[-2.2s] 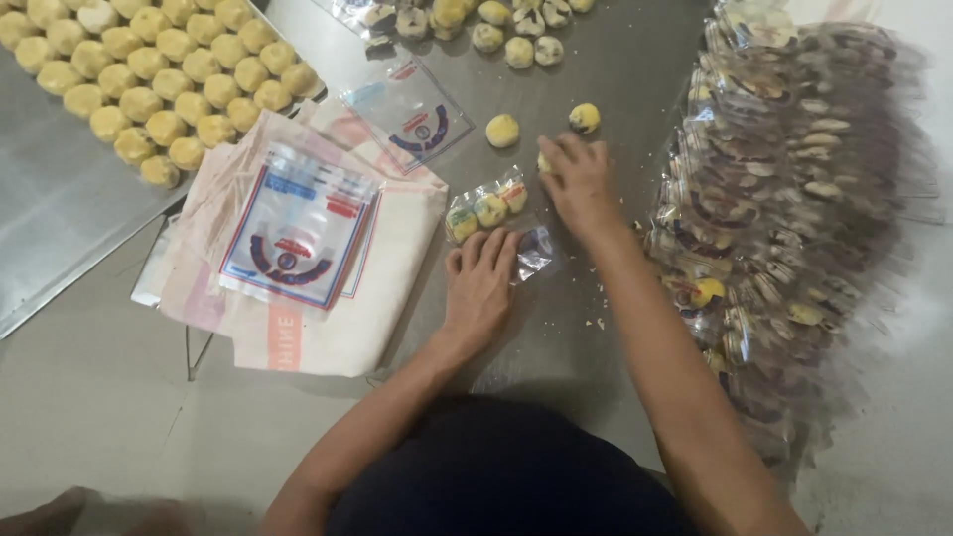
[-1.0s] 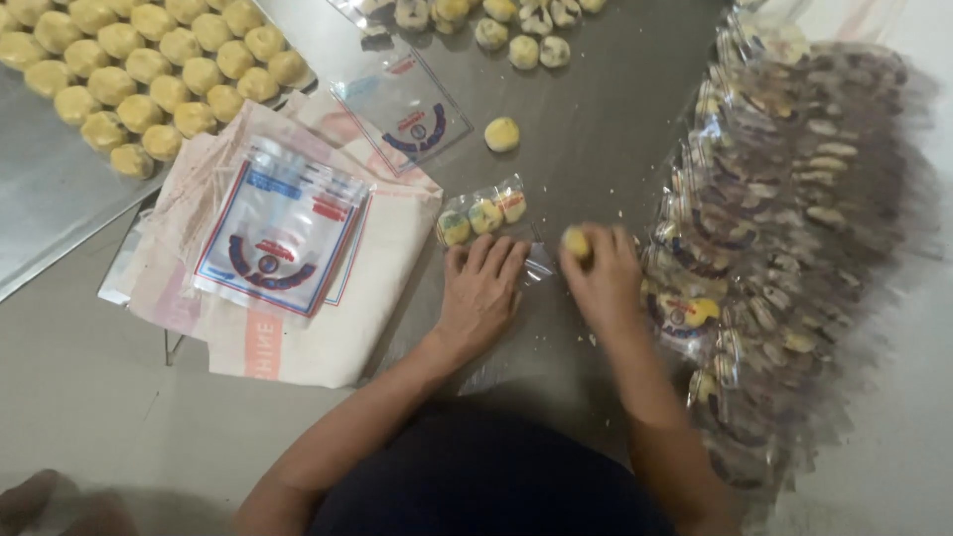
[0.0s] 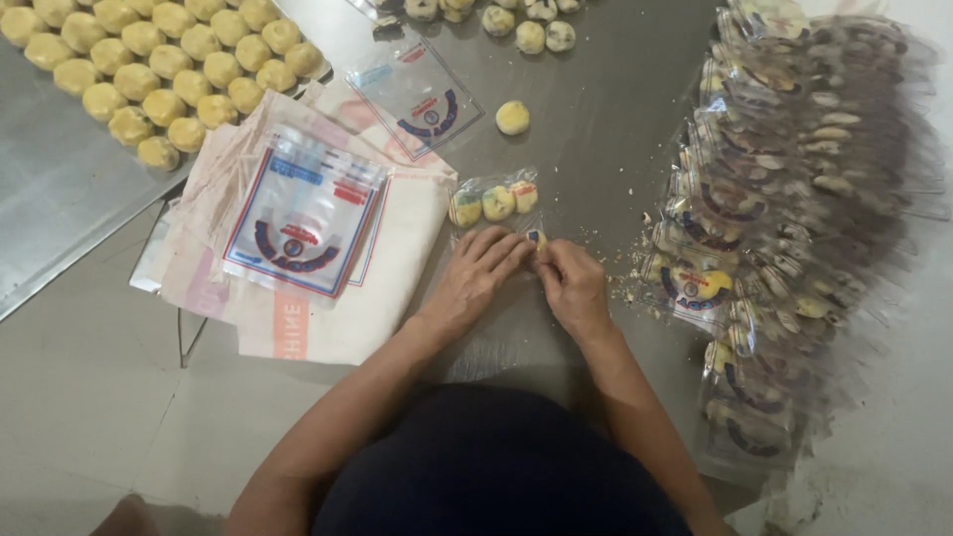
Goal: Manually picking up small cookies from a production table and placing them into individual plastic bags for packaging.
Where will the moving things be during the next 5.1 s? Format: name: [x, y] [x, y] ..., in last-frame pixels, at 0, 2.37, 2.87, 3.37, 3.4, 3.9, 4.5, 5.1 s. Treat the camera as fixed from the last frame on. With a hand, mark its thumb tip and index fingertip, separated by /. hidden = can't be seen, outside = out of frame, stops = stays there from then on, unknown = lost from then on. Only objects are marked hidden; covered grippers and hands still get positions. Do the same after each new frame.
clear printed plastic bag: [496, 219] outside [752, 19] [716, 33] [715, 33] hidden hidden hidden
clear printed plastic bag: [305, 213] [305, 213] [305, 213] [305, 213] [305, 213] [346, 192] [319, 211] [367, 256]
right hand: [540, 262]/[545, 259] outside outside/[764, 7] [690, 7]/[707, 19] [687, 11]/[704, 17] outside [656, 1]/outside [402, 245]/[391, 229]

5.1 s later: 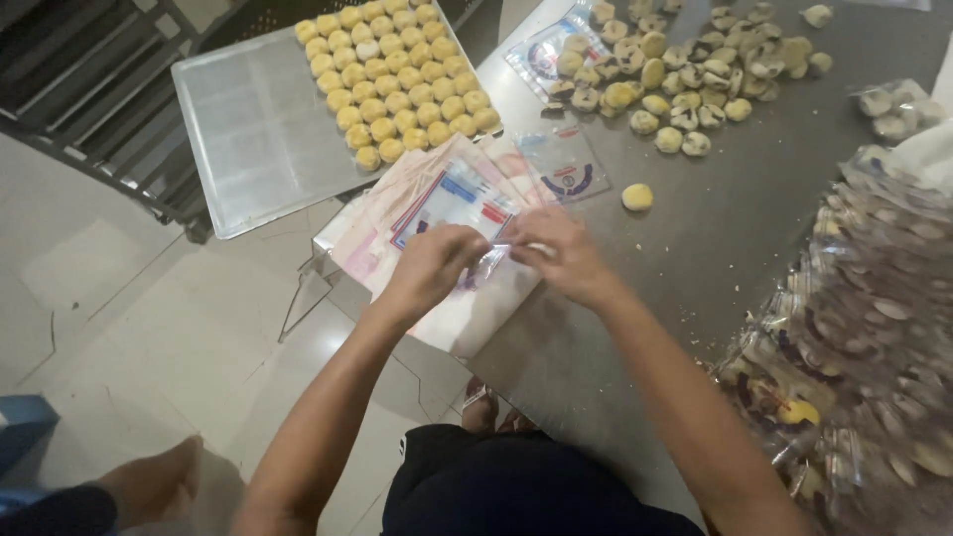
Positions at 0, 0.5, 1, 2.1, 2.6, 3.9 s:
clear printed plastic bag: [479, 261] [522, 265] [550, 274] [574, 325] [565, 338] [581, 307]
round bright yellow cookie: [643, 122] [643, 122] [643, 122] [650, 142] [663, 244] [663, 244]
pale speckled cookie: [669, 140] [669, 140] [669, 140] [657, 176] [679, 281] [681, 262]
left hand: [484, 245]/[485, 249] [531, 271]/[508, 269] [560, 234]/[553, 241] [596, 331]/[607, 306] [561, 368]/[581, 341] [596, 348]/[607, 311]
right hand: [512, 256]/[508, 241] [593, 263]/[602, 247] [604, 269]/[598, 261] [653, 128]/[669, 105] [679, 262]/[693, 249] [640, 287]/[651, 268]

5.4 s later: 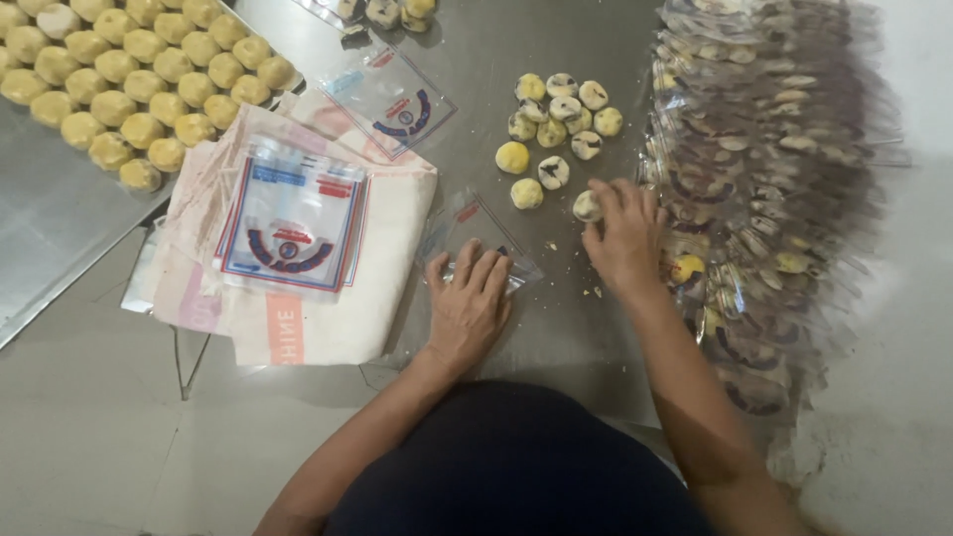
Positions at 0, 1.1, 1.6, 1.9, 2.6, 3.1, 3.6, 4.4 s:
clear printed plastic bag: [476, 250] [478, 251] [477, 242] [487, 251] [493, 255] [485, 253] [495, 242] [481, 237]
round pale yellow cookie: [526, 194] [553, 278] [533, 262] [541, 265] [536, 263] [532, 262] [540, 219] hidden
left hand: [508, 290]/[508, 259] [509, 296]/[521, 263] [514, 285]/[516, 254] [535, 283]/[537, 258] [529, 278]/[537, 258] [498, 283]/[512, 259] [459, 277]/[481, 241] [468, 285]/[475, 245]
right hand: [594, 225]/[594, 185] [529, 290]/[541, 257] [530, 269]/[528, 266] [543, 287]/[542, 285] [553, 298]/[551, 300] [530, 282]/[526, 276] [540, 278]/[533, 237] [467, 235]/[468, 212]

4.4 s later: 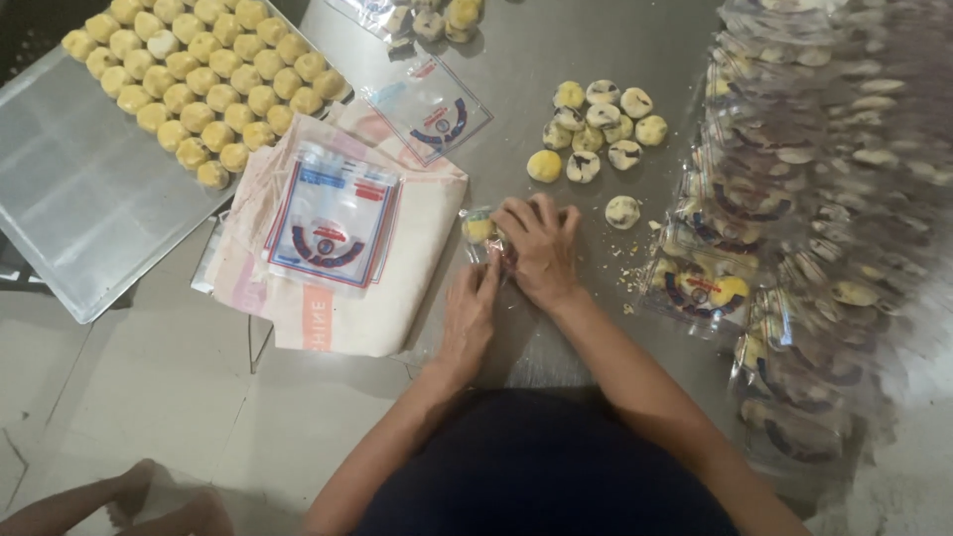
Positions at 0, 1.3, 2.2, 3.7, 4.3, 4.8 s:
round pale yellow cookie: hidden [546, 212] hidden [529, 216] [526, 215] [520, 214]
pale speckled cookie: [622, 211] [622, 211] [622, 211] [622, 211] [581, 301] hidden
left hand: [488, 291]/[497, 253] [485, 284]/[502, 242] [511, 270]/[504, 241] [549, 278]/[545, 244] [526, 292]/[538, 243] [545, 282]/[548, 244]
right hand: [489, 242]/[491, 221] [561, 275]/[545, 231] [508, 250]/[499, 207] [563, 296]/[558, 277] [574, 311]/[586, 284] [617, 176]/[620, 144]

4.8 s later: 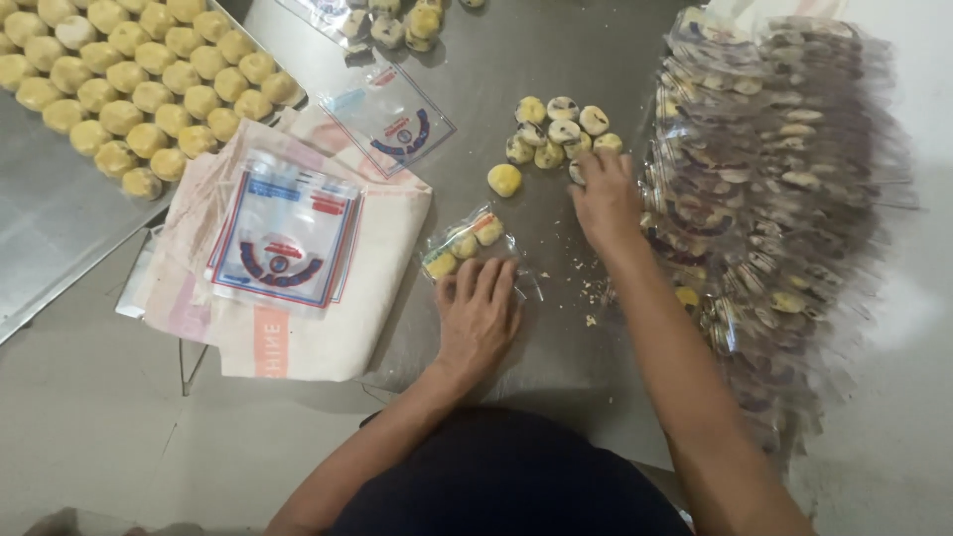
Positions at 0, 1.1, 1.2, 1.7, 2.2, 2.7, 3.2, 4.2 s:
clear printed plastic bag: [476, 261] [468, 259] [467, 258] [484, 257] [481, 258] [490, 261] [621, 131] hidden
round pale yellow cookie: [487, 229] [486, 233] [483, 232] [515, 239] [513, 233] [522, 248] hidden hidden
pale cookie with dark crack: [581, 171] [512, 283] [514, 279] [513, 272] [512, 263] hidden hidden hidden
left hand: [513, 298]/[515, 260] [493, 297]/[511, 278] [501, 301]/[512, 277] [516, 275]/[524, 260] [455, 289]/[456, 284] [457, 299]/[468, 300] [358, 264]/[338, 249] [320, 266]/[311, 249]
right hand: [577, 190]/[580, 160] [527, 297]/[528, 284] [526, 295]/[525, 289] [522, 318]/[515, 315] [522, 314]/[510, 302] [477, 311]/[475, 297] [640, 121]/[633, 129] [676, 52]/[669, 32]

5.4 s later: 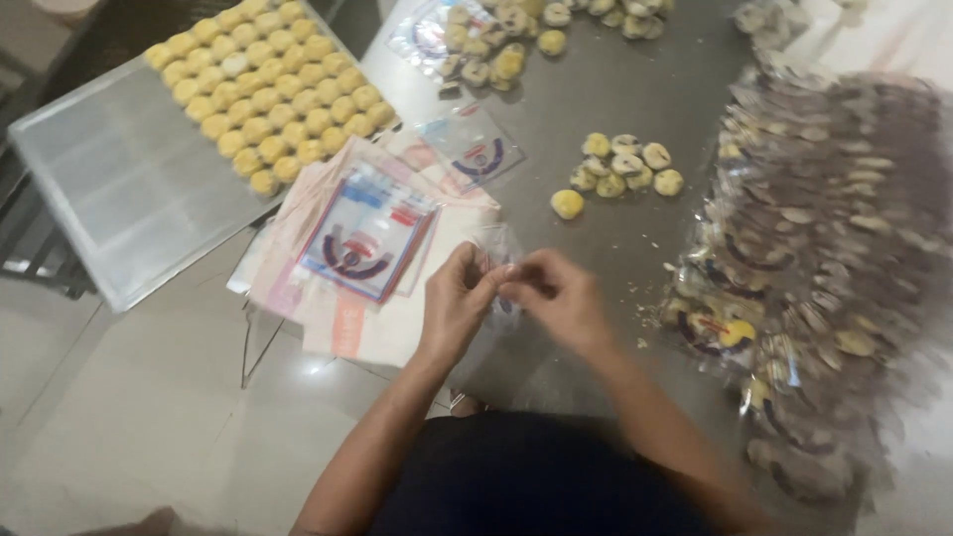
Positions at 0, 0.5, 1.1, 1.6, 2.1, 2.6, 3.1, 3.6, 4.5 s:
clear printed plastic bag: [496, 268] [561, 182] [504, 189] [535, 264] [537, 267] [540, 263] stops
round bright yellow cookie: [566, 204] [566, 204] [566, 204] [566, 204] [566, 204] [566, 204] [566, 204] [566, 204] [608, 259]
pale cookie with dark stripe: [625, 146] hidden hidden [598, 164] stops
small yellowish cookie: hidden hidden hidden [600, 215] [566, 306] [565, 305] [562, 307] [559, 309] hidden
left hand: [510, 266]/[483, 276] [520, 206]/[506, 192] [532, 221]/[539, 211] [525, 309]/[539, 284] [543, 308]/[551, 290] [553, 313]/[557, 276] [545, 307]/[547, 282] [549, 312]/[554, 283] [531, 302]/[552, 265]
right hand: [511, 288]/[512, 273] [575, 176]/[578, 183] [566, 162]/[567, 138] [596, 196]/[603, 188] [570, 305]/[567, 314] [560, 320]/[567, 293] [540, 345]/[553, 307] [564, 317]/[572, 305] [594, 276]/[610, 255]

